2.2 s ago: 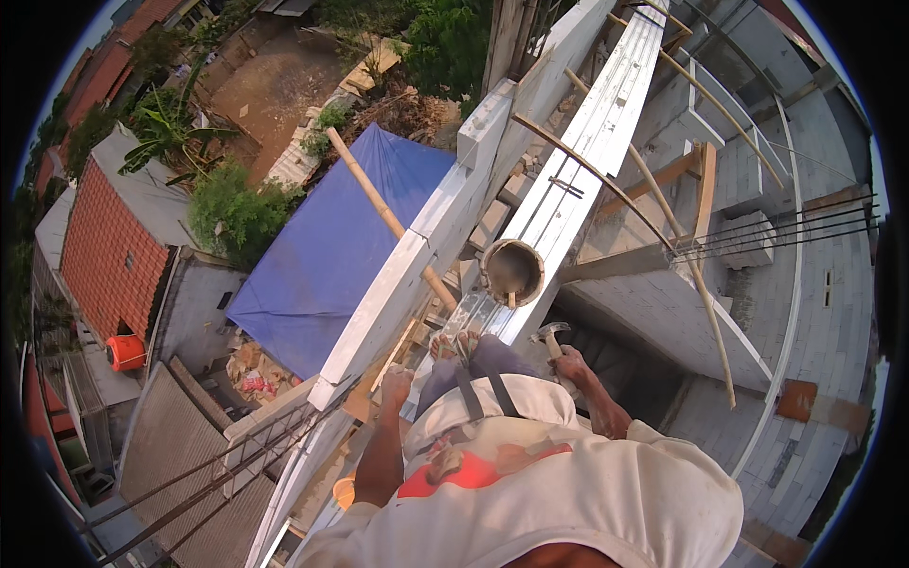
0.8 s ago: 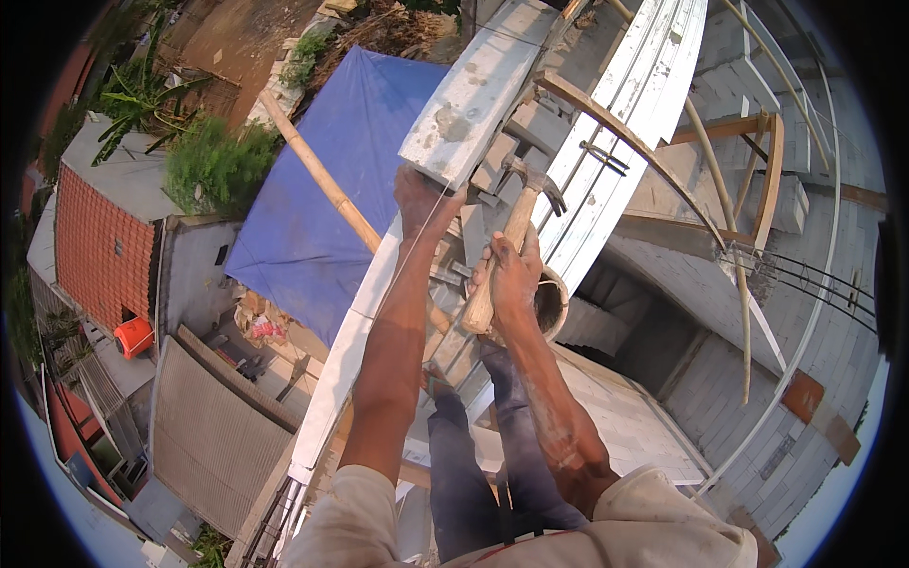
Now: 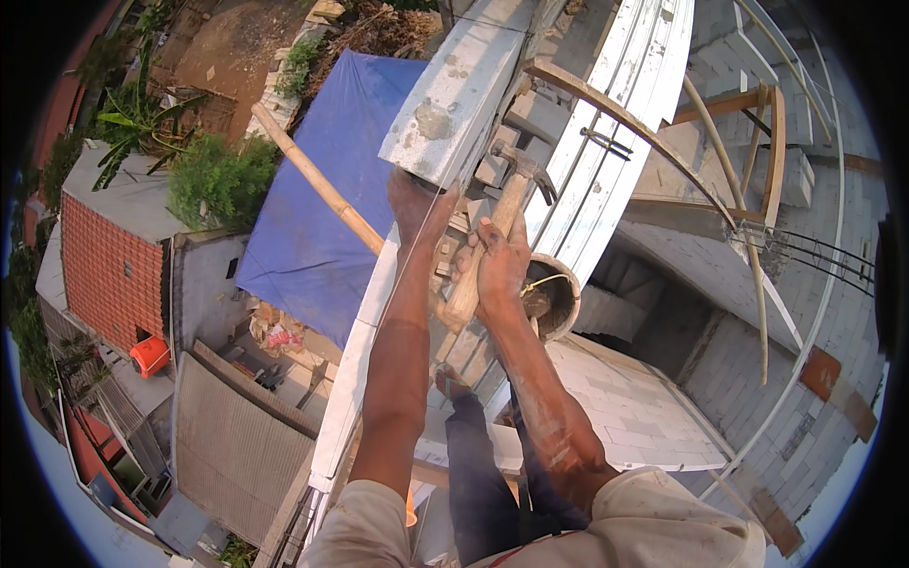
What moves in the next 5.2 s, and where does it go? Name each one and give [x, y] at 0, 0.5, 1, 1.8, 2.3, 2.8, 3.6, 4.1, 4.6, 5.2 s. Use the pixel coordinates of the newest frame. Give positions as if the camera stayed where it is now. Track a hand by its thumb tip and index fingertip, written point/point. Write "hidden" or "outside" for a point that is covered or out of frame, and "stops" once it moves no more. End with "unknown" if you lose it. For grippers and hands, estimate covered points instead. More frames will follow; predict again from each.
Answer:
claw hammer with wooden handle: [500, 224] [509, 220] [515, 214] [624, 197] [590, 248] [565, 240] stops
mortar trowel with wooden handle: [533, 320] [533, 320] [533, 320] [533, 320] [533, 320] [533, 320] [543, 316] [532, 314] [529, 321] [457, 286]
left hand: [456, 177]/[422, 157] [463, 180]/[423, 157] [467, 186]/[421, 159] [467, 186]/[408, 159] [467, 462]/[444, 439] [465, 449]/[450, 434] [462, 452]/[452, 442] [457, 452]/[448, 442] [460, 453]/[450, 442] [464, 456]/[454, 447]
right hand: [482, 224]/[494, 208] [492, 226]/[509, 202] [498, 236]/[522, 204] [602, 246]/[620, 214] [593, 267]/[599, 252] [590, 273]/[596, 265] [545, 327]/[549, 325] [527, 323]/[535, 323] [524, 349]/[527, 353] [486, 309]/[482, 291]

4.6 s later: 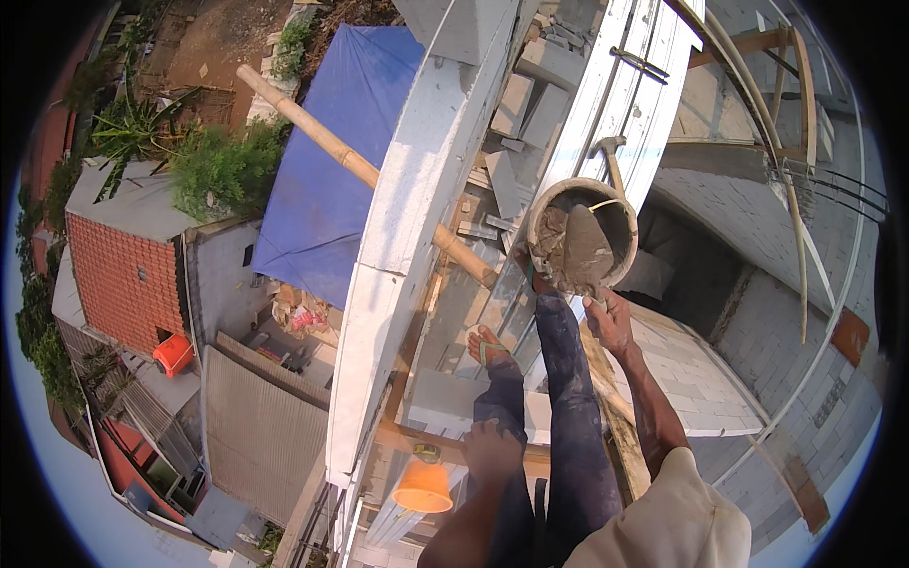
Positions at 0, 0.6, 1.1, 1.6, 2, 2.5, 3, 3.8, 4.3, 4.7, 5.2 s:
mortar trowel with wooden handle: [588, 260] [499, 211] [452, 280] [587, 309] [589, 234] [585, 286] [423, 307] [416, 434] [607, 273] [591, 247] [564, 311]
left hand: [506, 433]/[493, 421] [510, 437]/[498, 426] [504, 440]/[494, 429] [511, 447]/[499, 436] [510, 454]/[501, 442] [512, 449]/[502, 439] [518, 450]/[509, 439] [520, 450]/[508, 441] [517, 453]/[507, 442] [508, 452]/[500, 441] [517, 450]/[506, 439]
right hand: [583, 297]/[585, 303] [535, 243]/[530, 216] [497, 301]/[481, 276] [581, 349]/[590, 346] [588, 253]/[594, 249] [589, 329]/[591, 332] [453, 339]/[446, 323] [455, 425]/[435, 416] [609, 308]/[618, 308] [589, 262]/[597, 261] [583, 359]/[583, 348]

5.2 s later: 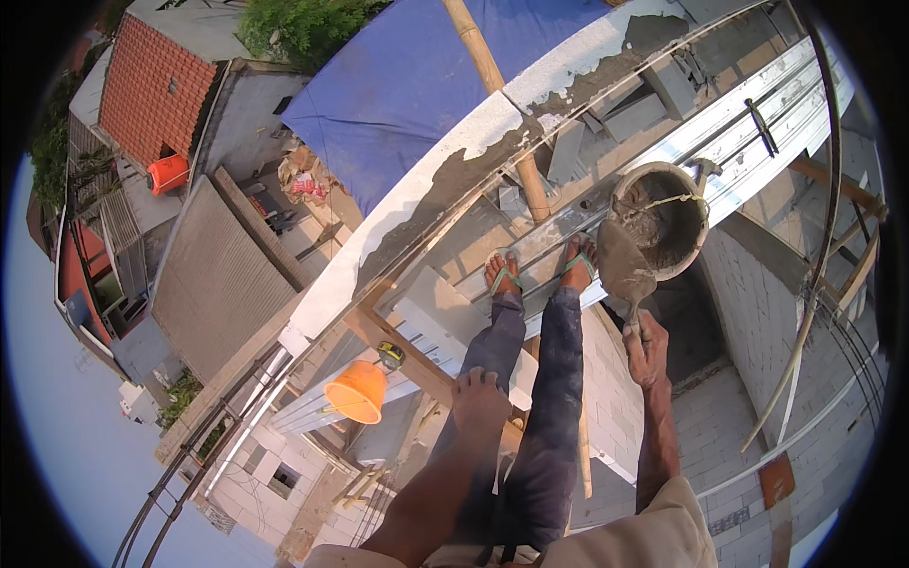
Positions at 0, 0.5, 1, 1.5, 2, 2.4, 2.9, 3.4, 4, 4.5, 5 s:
mortar trowel with wooden handle: [626, 270] [474, 190] [478, 166] [660, 269] [641, 244] [682, 257] [662, 33] [635, 256] [638, 224] [652, 258] [705, 82]
right hand: [623, 325]/[625, 314] [557, 232]/[537, 192] [555, 217]/[548, 189] [650, 301]/[656, 304] [635, 253]/[640, 250] [670, 302]/[666, 304] [705, 97]/[706, 81] [625, 316]/[636, 306] [637, 238]/[640, 243] [643, 288]/[646, 293] [734, 139]/[736, 139]

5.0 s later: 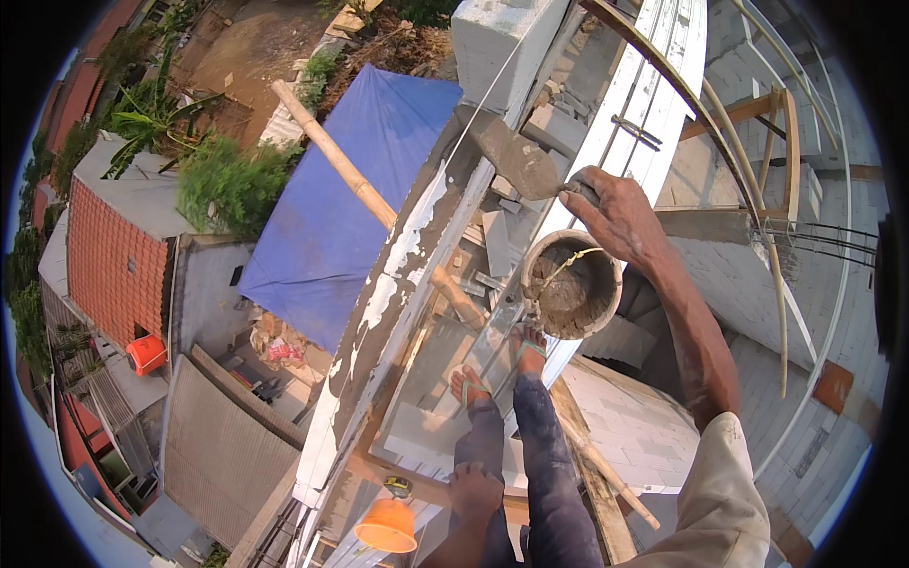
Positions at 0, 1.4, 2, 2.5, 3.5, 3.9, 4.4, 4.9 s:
mortar trowel with wooden handle: [525, 166] [584, 306] [567, 315] stops
long white concrete block: [433, 433] [433, 433] [433, 433] [433, 433] outside outside [200, 472] [290, 302]
left hand: [490, 475]/[480, 465] [493, 473]/[483, 462] [493, 465]/[483, 458] [494, 445]/[467, 470] outside outside outside/[164, 519] [289, 394]/[224, 328]
right hand: [570, 198]/[580, 191] [593, 325]/[599, 318] [594, 470]/[581, 425] [592, 454]/[568, 418] [576, 466]/[577, 428] [591, 445]/[595, 422] [656, 451]/[660, 434] [672, 458]/[671, 448]

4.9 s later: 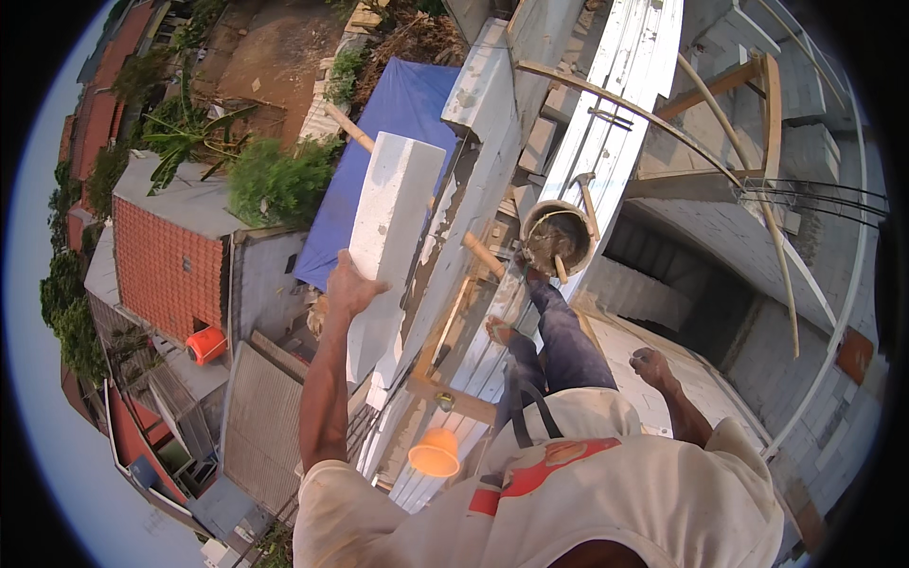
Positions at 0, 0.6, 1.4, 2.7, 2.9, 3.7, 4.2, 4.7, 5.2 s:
claw hammer with wooden handle: [588, 203] [588, 203] [588, 203] [605, 195] [608, 206] [436, 348] [430, 345] [425, 349] [473, 333]
long white concrete block: [384, 248] [426, 229] [436, 215] [390, 242] [416, 252] [421, 248] [421, 248] [421, 248] [416, 258]
left hand: [386, 287]/[352, 261] [427, 264]/[393, 239] [436, 258]/[402, 235] [410, 308]/[367, 275] [405, 320]/[366, 286] [409, 302]/[382, 273] stops
right hand: [632, 362]/[636, 357] [631, 365]/[634, 361] [625, 354]/[628, 351] [613, 211]/[624, 212] [611, 221]/[619, 228] [427, 348]/[426, 348] [419, 346]/[419, 346] [420, 346]/[419, 347] [463, 340]/[469, 334]

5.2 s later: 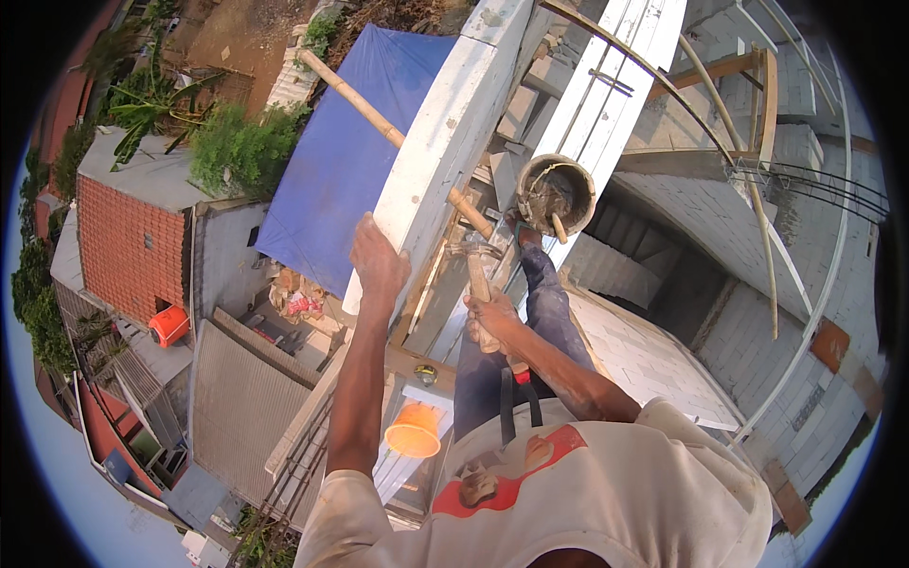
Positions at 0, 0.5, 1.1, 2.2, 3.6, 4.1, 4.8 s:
claw hammer with wooden handle: [479, 288] [553, 89] [530, 59] [440, 105] [328, 310] [475, 266] hidden
long white concrete block: [409, 199] [416, 153] [418, 153] [383, 228] [386, 258] [375, 254] [375, 254]
left hand: [403, 251]/[368, 211] [429, 199]/[414, 148] [431, 203]/[413, 151] [423, 190]/[401, 155] [404, 205]/[377, 193] [485, 303]/[456, 286] [448, 398]/[445, 391]
right hand: [465, 297]/[470, 291] [574, 165]/[575, 105] [555, 127]/[540, 75] [482, 150]/[459, 102] [323, 304]/[313, 311] [513, 260]/[520, 248] [627, 328]/[629, 335]

